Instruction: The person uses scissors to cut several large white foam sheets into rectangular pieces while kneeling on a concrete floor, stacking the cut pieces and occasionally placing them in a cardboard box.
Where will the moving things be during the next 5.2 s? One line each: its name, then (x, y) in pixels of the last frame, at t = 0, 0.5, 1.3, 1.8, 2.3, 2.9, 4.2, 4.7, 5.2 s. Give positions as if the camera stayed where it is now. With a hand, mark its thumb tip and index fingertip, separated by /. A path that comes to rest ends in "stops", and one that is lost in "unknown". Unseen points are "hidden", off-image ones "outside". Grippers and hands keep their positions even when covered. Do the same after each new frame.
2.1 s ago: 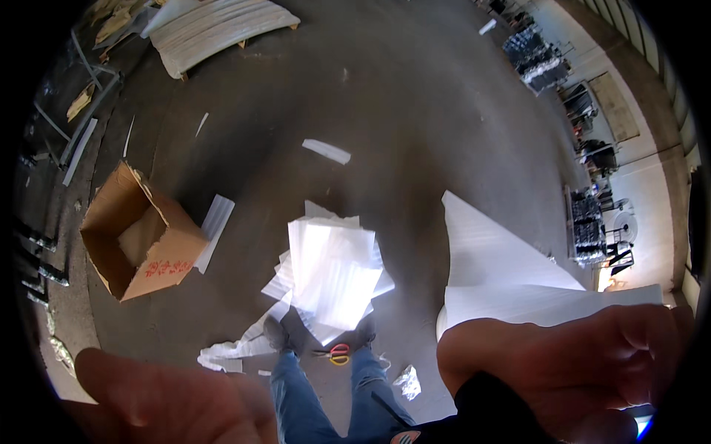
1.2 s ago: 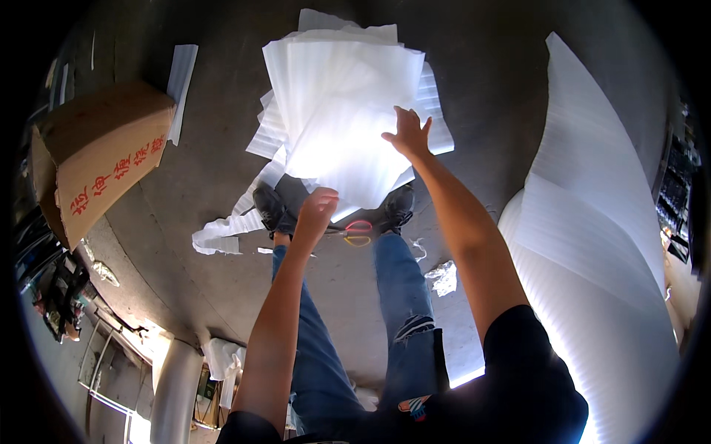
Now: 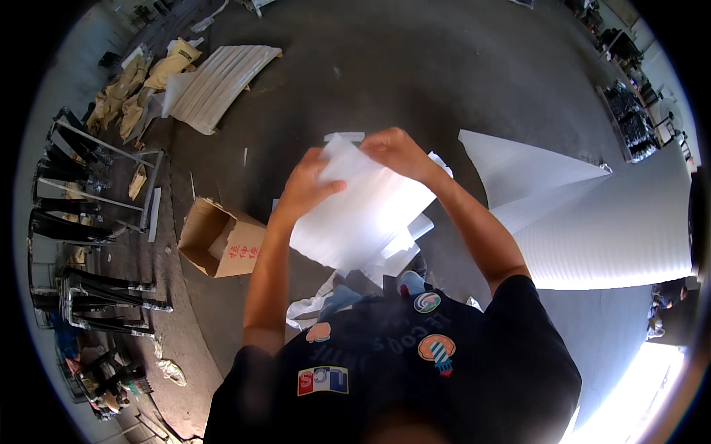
red and yellow scissors: (397, 294) (397, 294) (397, 294) (395, 292) (402, 300) (334, 331) outside hidden hidden
white foam sheet: (358, 208) (359, 162) (360, 216) (314, 290) (337, 318) (290, 436) outside outside outside
left hand: (342, 186)/(339, 165) (315, 104)/(306, 94) (311, 201)/(309, 192) (278, 304)/(274, 302) (308, 338)/(304, 338) outside outside outside outside
right hand: (367, 150)/(363, 152) (386, 90)/(381, 91) (418, 205)/(419, 197) (398, 298)/(395, 289) (402, 305)/(402, 299) (332, 340)/(331, 332) outside unknown

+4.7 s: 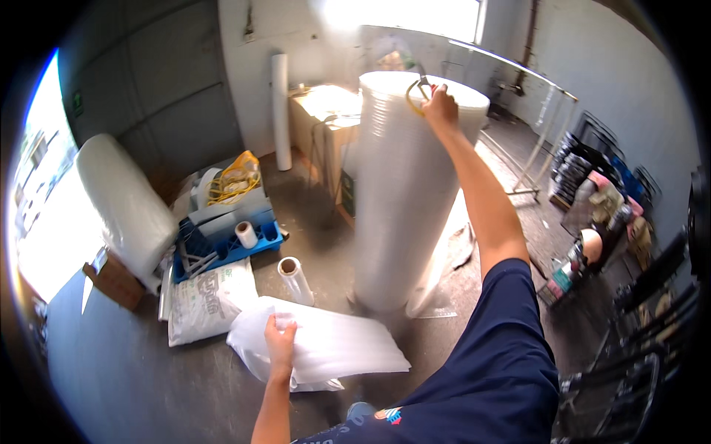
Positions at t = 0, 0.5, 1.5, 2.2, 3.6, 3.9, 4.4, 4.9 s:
white foam sheet: (320, 342) (316, 305) outside hidden hidden hidden hidden hidden
left hand: (295, 322)/(291, 314) (271, 297)/(262, 283) unknown
right hand: (426, 102)/(436, 94) (373, 115)/(369, 114) unknown

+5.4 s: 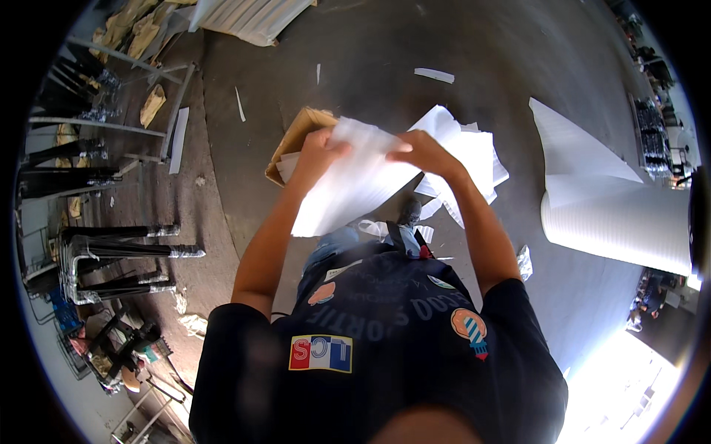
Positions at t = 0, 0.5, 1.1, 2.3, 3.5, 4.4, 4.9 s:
white foam sheet: (361, 172) (439, 154) (551, 189) (525, 148) (528, 134) (527, 164) (537, 202)
bunch of white foam strips: hidden hidden (422, 125) (482, 125) (488, 110) (430, 70) (406, 55)
left hand: (353, 149)/(352, 139) (453, 130)/(450, 125) (453, 67)/(440, 66) (538, 112)/(533, 104) (535, 101)/(538, 90) (472, 6)/(459, 6) outside
right hand: (388, 156)/(387, 149) (467, 138)/(468, 137) (557, 235)/(559, 233) (563, 114)/(564, 109) (555, 110)/(556, 103) (529, 213)/(525, 207) (578, 229)/(574, 229)

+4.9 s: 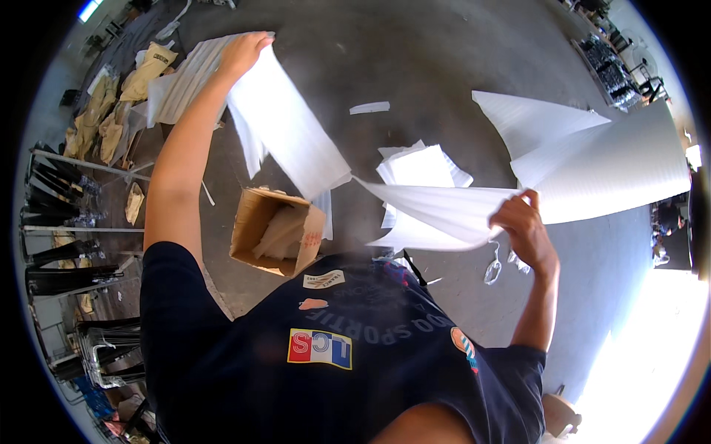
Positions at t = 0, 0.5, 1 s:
white foam sheet: (442, 214) (486, 230) (428, 188)
bunch of white foam strips: (283, 122) (258, 134) (375, 189)
left hand: (266, 39)/(262, 40) (259, 56)/(257, 54) (421, 115)/(425, 116)
right hand: (507, 223)/(498, 227) (541, 210)/(532, 213) (400, 131)/(394, 116)

